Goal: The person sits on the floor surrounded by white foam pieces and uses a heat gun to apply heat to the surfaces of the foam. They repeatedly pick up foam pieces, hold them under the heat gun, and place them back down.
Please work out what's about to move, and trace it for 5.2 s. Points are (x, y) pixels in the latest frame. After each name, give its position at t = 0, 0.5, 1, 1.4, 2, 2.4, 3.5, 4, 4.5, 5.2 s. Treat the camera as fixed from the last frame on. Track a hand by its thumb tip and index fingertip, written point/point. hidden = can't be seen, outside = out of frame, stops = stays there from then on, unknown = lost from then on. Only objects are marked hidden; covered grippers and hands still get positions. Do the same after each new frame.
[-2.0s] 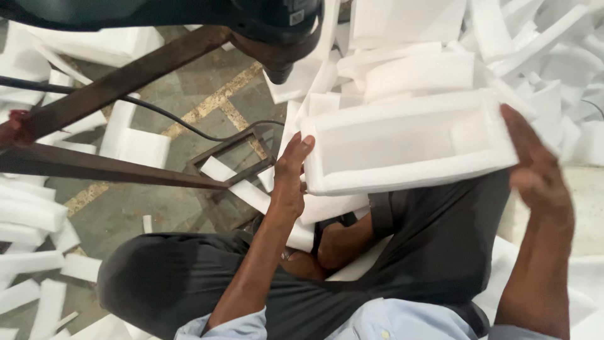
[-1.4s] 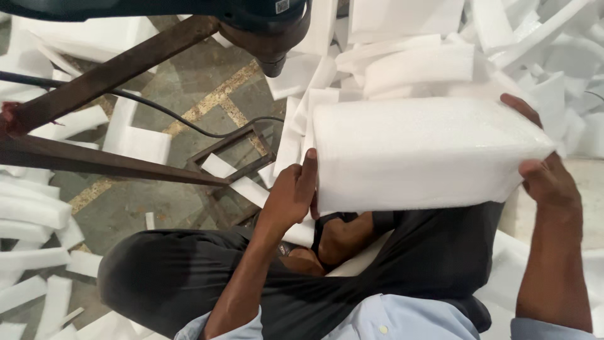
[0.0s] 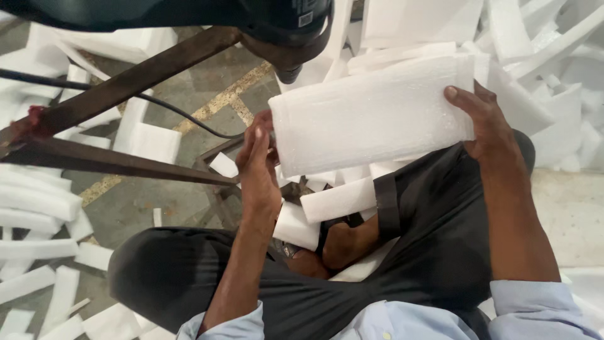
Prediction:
white foam box with closed ends: (373, 115) (365, 106) (381, 84) (336, 87) hidden hidden hidden hidden hidden hidden
curved white foam strip: (443, 73) (443, 73) (443, 73) (443, 73) (443, 73) (443, 73) (442, 78) (418, 83) (400, 67) (423, 66)
left hand: (262, 128)/(273, 113) (300, 156)/(276, 122) (327, 149)/(284, 114) (297, 148)/(257, 119) (394, 271)/(371, 216) (381, 322)/(375, 279) (333, 224)/(339, 187) (353, 228)/(358, 198) (340, 223)/(342, 195) (390, 239)/(392, 190)
right hand: (448, 96)/(449, 78) (422, 145)/(461, 58) (420, 145)/(473, 130) (381, 152)/(444, 82) (454, 14)/(455, 3) (352, 105)/(355, 96) (450, 99)/(481, 56) (426, 115)/(462, 92) (382, 134)/(424, 113) (583, 141)/outside

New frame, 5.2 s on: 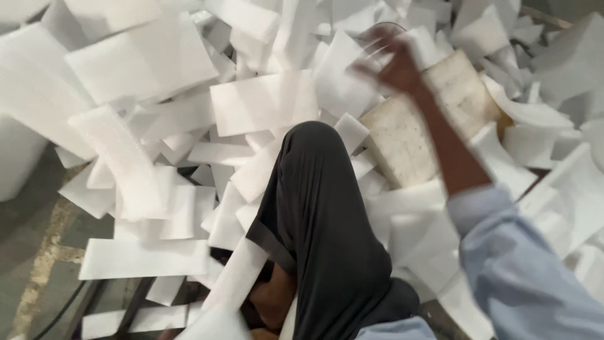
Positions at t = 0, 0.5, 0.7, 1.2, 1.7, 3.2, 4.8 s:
small white foam square: hidden (445, 31) (485, 18) (362, 47) (458, 90) (193, 285) (229, 246)
small white foam square: hidden hidden hidden hidden hidden (235, 156) (191, 186)
left hand: (268, 286)/(241, 240) (322, 196)/(297, 157) (345, 180)/(325, 142) (348, 180)/(330, 144) (354, 175)/(337, 142) (196, 292)/(167, 290) (276, 262)/(191, 222)
right hand: (351, 78)/(368, 36) (430, 49)/(435, 49) (488, 34)/(475, 26) (369, 51)/(371, 63) (460, 108)/(478, 103) (277, 145)/(289, 117) unknown

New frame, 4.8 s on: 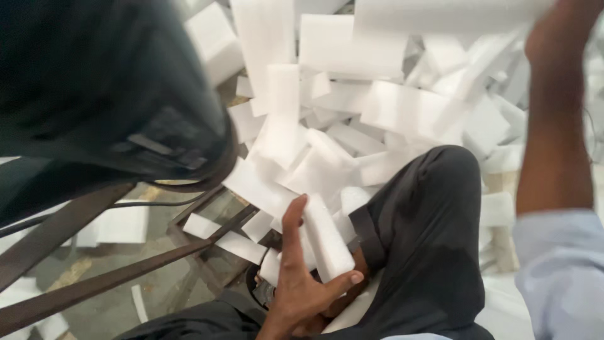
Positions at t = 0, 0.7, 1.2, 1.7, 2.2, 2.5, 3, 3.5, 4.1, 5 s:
white U-shaped foam channel: hidden (400, 207) (384, 232) (379, 228) (351, 249) (346, 254) (335, 246) (326, 198) (360, 292) (320, 236)
small white foam square: (327, 238) (313, 274) (301, 270) (291, 264) (265, 271) (259, 275) (246, 273) (229, 226) (237, 282) (251, 252)
left hand: (362, 276)/(303, 199) (360, 324)/(273, 233) (353, 315)/(269, 232) (339, 303)/(259, 226) (286, 294)/(237, 228) (277, 296)/(233, 228) (255, 286)/(205, 228) (239, 246)/(203, 187) (214, 260)/(233, 224) (229, 247)/(218, 209)

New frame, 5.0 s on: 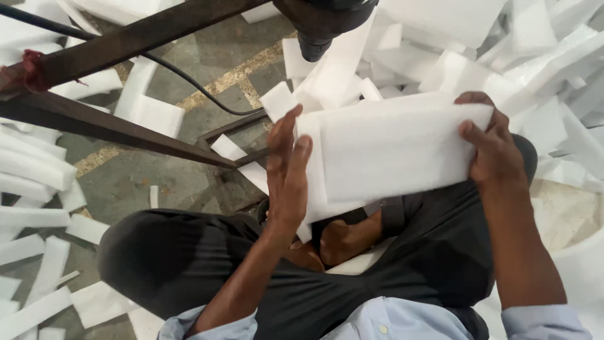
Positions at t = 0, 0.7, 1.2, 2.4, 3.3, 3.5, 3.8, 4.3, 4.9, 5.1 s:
white U-shaped foam channel: (396, 151) (385, 102) (402, 141) (425, 119) (416, 107) (392, 93) (393, 52) (393, 43) (400, 136) (394, 148)
small white foam square: (310, 162) (298, 111) (306, 149) (318, 119) (330, 127) (310, 96) (295, 65) (289, 59) (325, 140) (316, 150)
left hand: (306, 139)/(299, 106) (289, 78)/(288, 54) (264, 132)/(285, 98) (304, 131)/(312, 123) (312, 137)/(316, 117) (317, 115)/(299, 105) (294, 71)/(283, 64) (276, 74)/(283, 58) (321, 131)/(309, 114) (319, 135)/(306, 109)
right hand: (457, 124)/(463, 106) (444, 76)/(452, 61) (486, 158)/(466, 148) (490, 179)/(528, 166) (398, 162)/(391, 139) (376, 143)/(372, 118) (361, 99)/(361, 72) (352, 84)/(348, 68) (381, 183)/(372, 160) (385, 169)/(397, 123)

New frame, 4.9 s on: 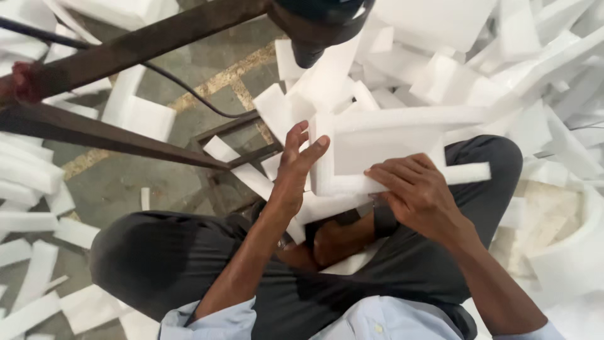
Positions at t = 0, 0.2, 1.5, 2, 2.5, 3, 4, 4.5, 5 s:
white U-shaped foam channel: (396, 151) (391, 164) (372, 131) (366, 92) (372, 129) (379, 147) (405, 200) (393, 175) (391, 65)
small white foam square: (323, 156) (315, 166) (292, 137) (277, 99) (293, 137) (308, 150) (337, 195) (317, 171) (277, 78)
left hand: (319, 147)/(305, 128) (317, 152)/(303, 124) (268, 95)/(284, 77) (195, 95)/(251, 56) (244, 139)/(273, 95) (246, 138)/(266, 116) (345, 171)/(323, 146) (306, 139)/(313, 146) (236, 101)/(284, 78)
right hand: (378, 198)/(370, 176) (383, 185)/(394, 141) (334, 108)/(337, 89) (338, 114)/(338, 118) (348, 157)/(358, 166) (365, 167)/(378, 166) (391, 181)/(399, 150) (432, 215)/(444, 185) (451, 109)/(472, 85)

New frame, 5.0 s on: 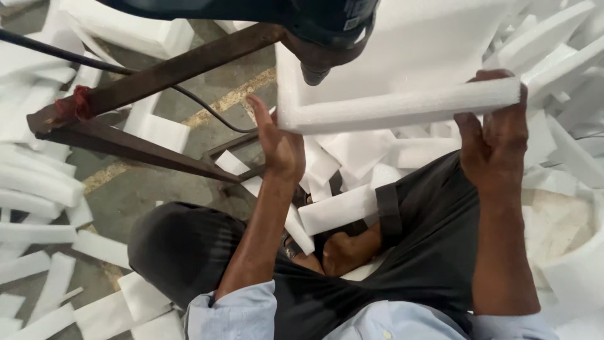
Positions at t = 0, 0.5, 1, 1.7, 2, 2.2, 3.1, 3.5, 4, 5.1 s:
white U-shaped foam channel: (396, 71) (374, 91) (389, 114) (416, 139) (390, 109) (366, 83) (419, 42) (436, 51) (448, 99) (435, 134)
small white foam square: (288, 85) (296, 102) (319, 140) (324, 160) (307, 137) (280, 101) (415, 25) outside (540, 60) (523, 100)
small white foam square: hidden hidden hidden hidden hidden hidden hidden hidden (323, 124) (342, 159)
left hand: (249, 108)/(293, 86) (290, 112)/(286, 87) (311, 135)/(308, 118) (284, 150)/(315, 156) (265, 154)/(292, 147) (252, 143)/(259, 128) (375, 115)/(354, 99) (387, 126)/(373, 104) (329, 161)/(310, 132) (356, 173)/(308, 135)
right hand: (455, 111)/(475, 87) (435, 57)/(441, 40) (450, 84)/(454, 59) (484, 144)/(496, 105) (452, 134)/(469, 97) (421, 115)/(437, 90) (416, 65)/(424, 47) (452, 50)/(437, 46) (451, 101)/(445, 98) (419, 150)/(409, 140)

